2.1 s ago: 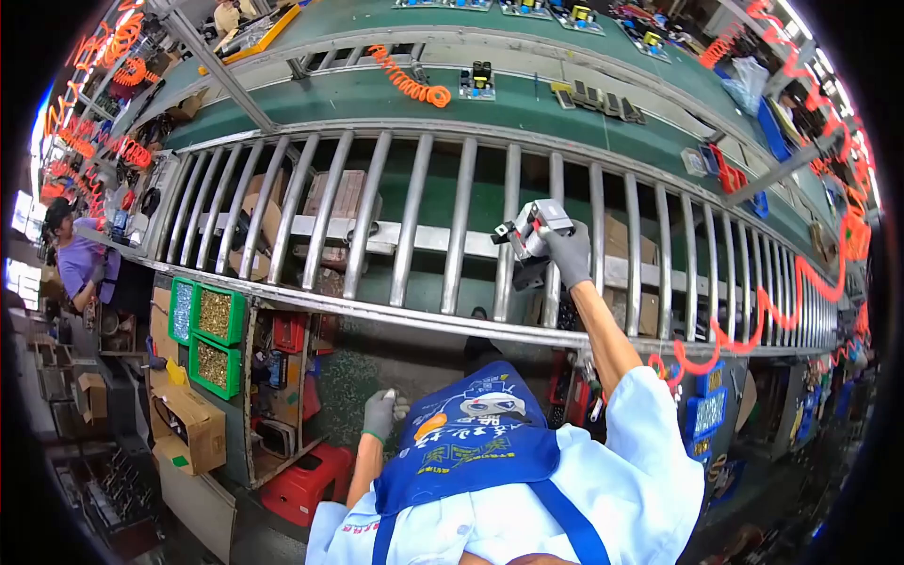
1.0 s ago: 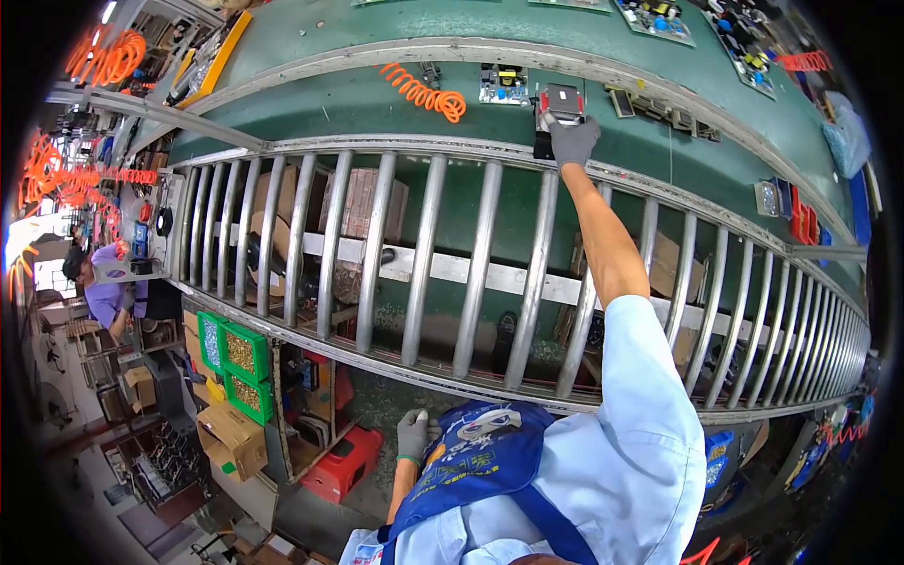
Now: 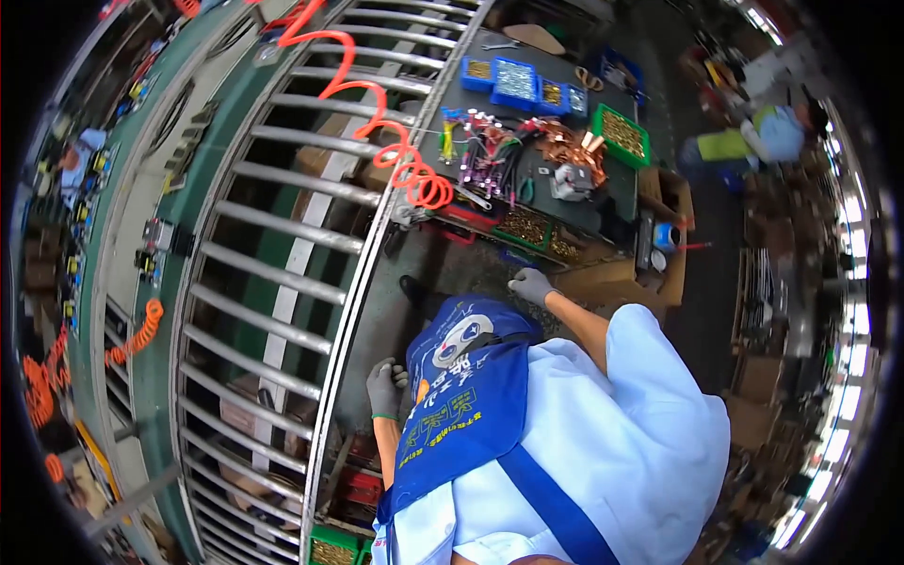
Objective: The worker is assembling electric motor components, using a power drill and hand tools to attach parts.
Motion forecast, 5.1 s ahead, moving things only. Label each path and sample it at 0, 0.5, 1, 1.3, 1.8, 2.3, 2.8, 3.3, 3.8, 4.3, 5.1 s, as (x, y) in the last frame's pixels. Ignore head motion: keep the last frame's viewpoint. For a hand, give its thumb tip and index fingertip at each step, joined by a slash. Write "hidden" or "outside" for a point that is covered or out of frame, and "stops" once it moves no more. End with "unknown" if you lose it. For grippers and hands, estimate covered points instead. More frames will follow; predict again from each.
silver transformer with ribbed coil: (571, 181) (571, 181) (561, 184) (544, 194) (554, 192) (554, 209) (558, 224) (556, 222) (552, 218) (577, 226) (589, 234)
black slotted mounting plate: hidden (613, 236) (613, 236) (613, 236) (613, 236) (613, 236) (613, 236) (613, 236) (608, 234) (636, 232) (631, 213)
left hand: (386, 362)/(392, 360) (424, 341)/(428, 333) (505, 279)/(510, 280) (533, 196)/(526, 209) (518, 180)/(516, 196) (517, 180)/(520, 193) (560, 196)/(556, 220) (551, 203)/(548, 213) (561, 205)/(537, 208) (594, 218)/(568, 212) (597, 216)/(577, 220)
right hand: (509, 285)/(516, 282) (576, 237)/(585, 236) (560, 193)/(577, 190) (568, 202)/(550, 219) (574, 174)/(563, 193) (570, 193)/(564, 202) (583, 225)/(571, 218) (574, 211)/(561, 202) (607, 240)/(609, 230) (643, 241)/(643, 237) (638, 222)/(638, 217)

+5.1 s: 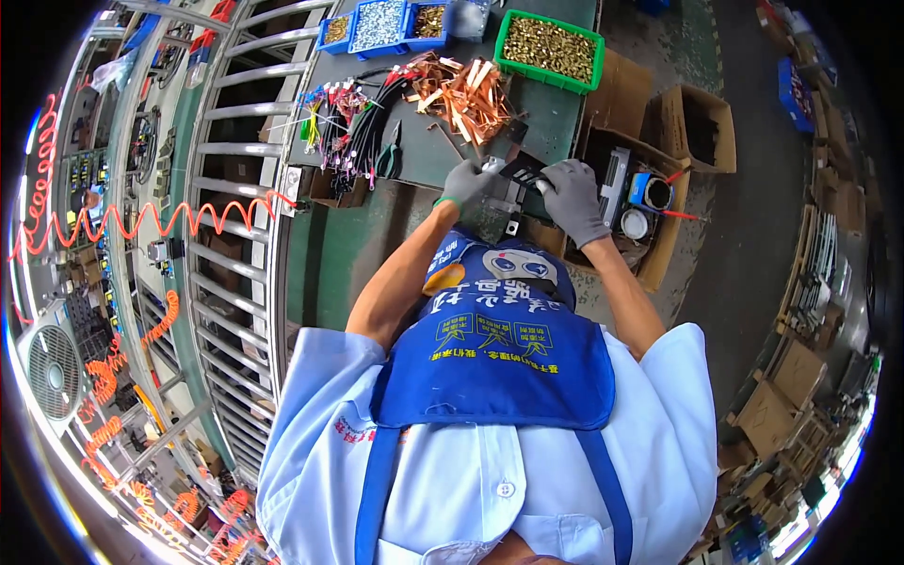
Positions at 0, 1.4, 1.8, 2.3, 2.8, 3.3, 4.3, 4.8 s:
silver transformer with ribbed coil: (497, 192) (505, 213) (524, 215) (526, 219) (527, 220) (530, 218) (541, 217) (538, 217)
black slotted mounting plate: (527, 171) (510, 194) (527, 194) (531, 198) (527, 198) (524, 191) (538, 193) (535, 193)
left hand: (497, 171)/(479, 175) (460, 163)/(491, 183) (505, 185)/(515, 190) (502, 183)/(512, 190) (496, 176)/(511, 196) (511, 189)/(524, 193) (515, 191)/(518, 201) (510, 193)/(515, 203)
right hand: (541, 184)/(544, 175) (540, 188)/(521, 183) (539, 179)/(517, 168) (550, 179)/(524, 174) (555, 189)/(532, 181) (553, 169)/(522, 169) (551, 182)/(532, 172) (552, 190)/(535, 181)

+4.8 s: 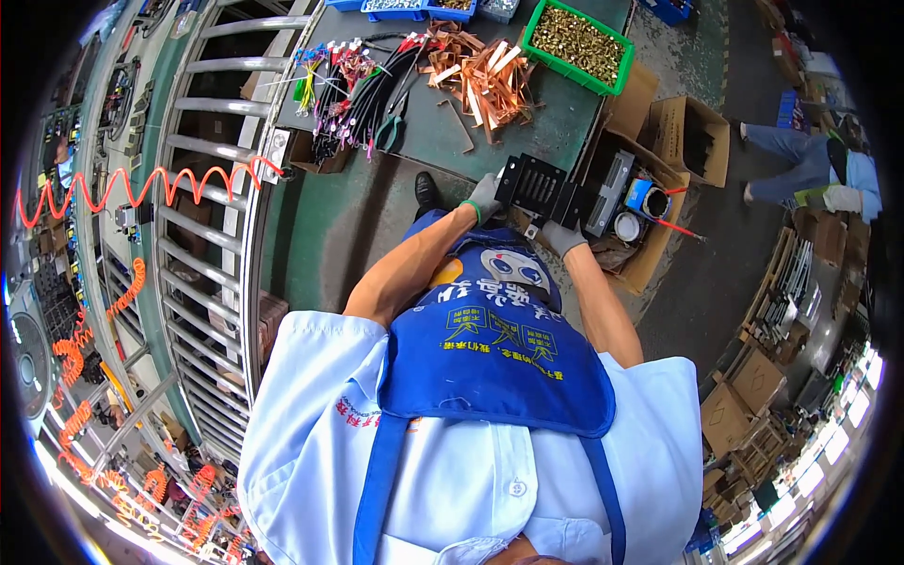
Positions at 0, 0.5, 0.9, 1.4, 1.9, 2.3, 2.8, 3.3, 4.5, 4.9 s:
black slotted mounting plate: (544, 191) (540, 189) (533, 190) (533, 190) (533, 190) (533, 190) (533, 190) (533, 190) (531, 185) (526, 187)
pneumatic screwdriver with orange coiled hose: hidden hidden (301, 174) (278, 163) (585, 136) (661, 177) (640, 176) (637, 205) (612, 200) (599, 200)
left hand: (508, 181)/(511, 192) (505, 169)/(501, 179) (316, 167)/(293, 182) (261, 140)/(269, 150) (465, 156)/(486, 125) (515, 189)/(530, 200) (509, 196)/(527, 205) (505, 191)/(518, 199) (514, 194)/(478, 176) (498, 188)/(494, 179)
right hand: (555, 187)/(538, 175) (559, 197)/(543, 187) (627, 217)/(617, 211) (467, 180)/(486, 131) (547, 154)/(554, 130) (630, 173)/(636, 143) (605, 170)/(615, 142) (614, 202)/(621, 165) (575, 202)/(582, 177) (562, 203)/(568, 180)

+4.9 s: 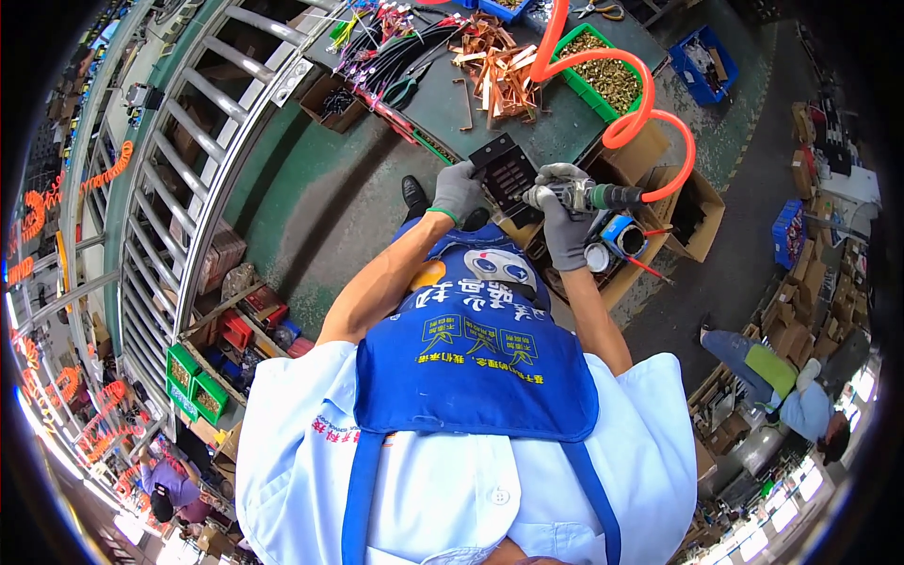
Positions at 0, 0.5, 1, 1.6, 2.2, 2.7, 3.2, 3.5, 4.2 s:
pneumatic screwdriver with orange coiled hose: (579, 196) (573, 193) (555, 194) (613, 216) (589, 279) (604, 261) (654, 240) (680, 209) (597, 169)
left hand: (485, 172)/(484, 164) (493, 169)/(492, 164) (490, 167)/(489, 162) (466, 176)/(472, 160) (573, 68)/(579, 61) (575, 59)/(574, 58) (590, 47)/(602, 54) (570, 68)/(582, 69) (471, 167)/(489, 176)
right hand: (542, 189)/(554, 168) (537, 188)/(546, 167) (521, 192)/(531, 173) (572, 199)/(588, 180) (564, 260)/(579, 250) (585, 240)/(599, 231) (630, 216)/(652, 209) (655, 191)/(678, 178) (565, 166)/(578, 137)

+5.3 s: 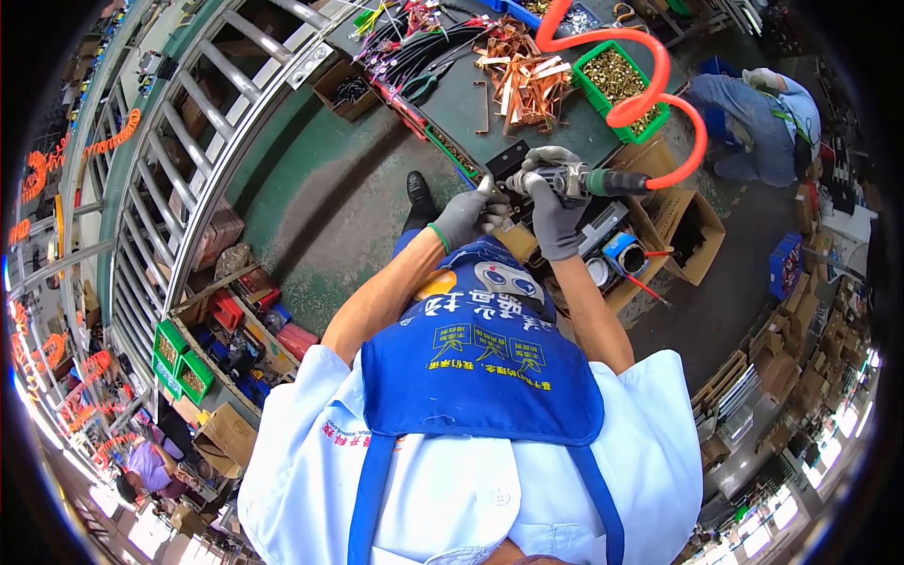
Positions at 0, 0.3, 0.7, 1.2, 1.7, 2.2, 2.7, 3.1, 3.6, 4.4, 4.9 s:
pneumatic screwdriver with orange coiled hose: (568, 182) (555, 179) (536, 182) (600, 201) (617, 204) (631, 209) (570, 186) (546, 181) (507, 195) (548, 176) (528, 191)
left hand: (491, 179)/(502, 198) (490, 185)/(487, 189) (495, 182)/(497, 184) (490, 197)/(499, 197) (506, 180)/(521, 189) (523, 186)/(533, 197) (483, 196)/(491, 199) (474, 194)/(486, 191) (530, 216)/(516, 165) (478, 198)/(477, 197) (512, 199)/(511, 202)
right hand: (531, 176)/(545, 153) (517, 177)/(529, 158) (506, 183)/(513, 164) (560, 187)/(576, 165) (582, 193)/(600, 171) (599, 199)/(616, 177) (534, 179)/(551, 159) (513, 178)/(522, 159) (487, 188)/(498, 170) (512, 176)/(520, 159) (501, 188)/(507, 170)

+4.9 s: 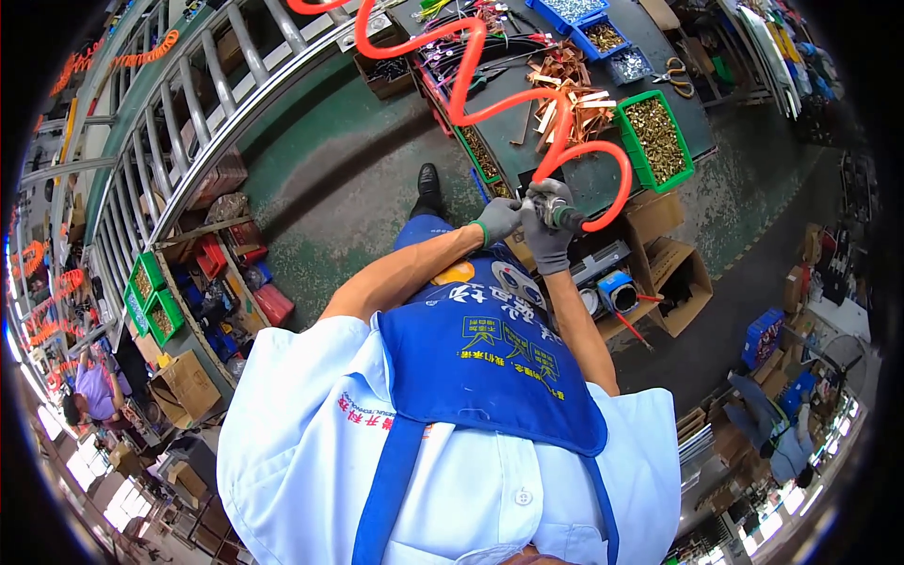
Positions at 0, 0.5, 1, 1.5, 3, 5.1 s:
pneumatic screwdriver with orange coiled hose: (552, 210) (568, 213) (635, 237) (638, 241) (602, 186) (657, 247)
left hand: (528, 214)/(525, 216) (527, 206)/(522, 213) (521, 208)/(531, 212) (533, 191)/(540, 206) (610, 213)/(622, 164) (551, 188)/(559, 204)
right hand: (527, 202)/(538, 186) (541, 200)/(555, 183) (611, 219)/(630, 202) (611, 222)/(631, 208) (582, 173)/(592, 163) (627, 226)/(647, 211)

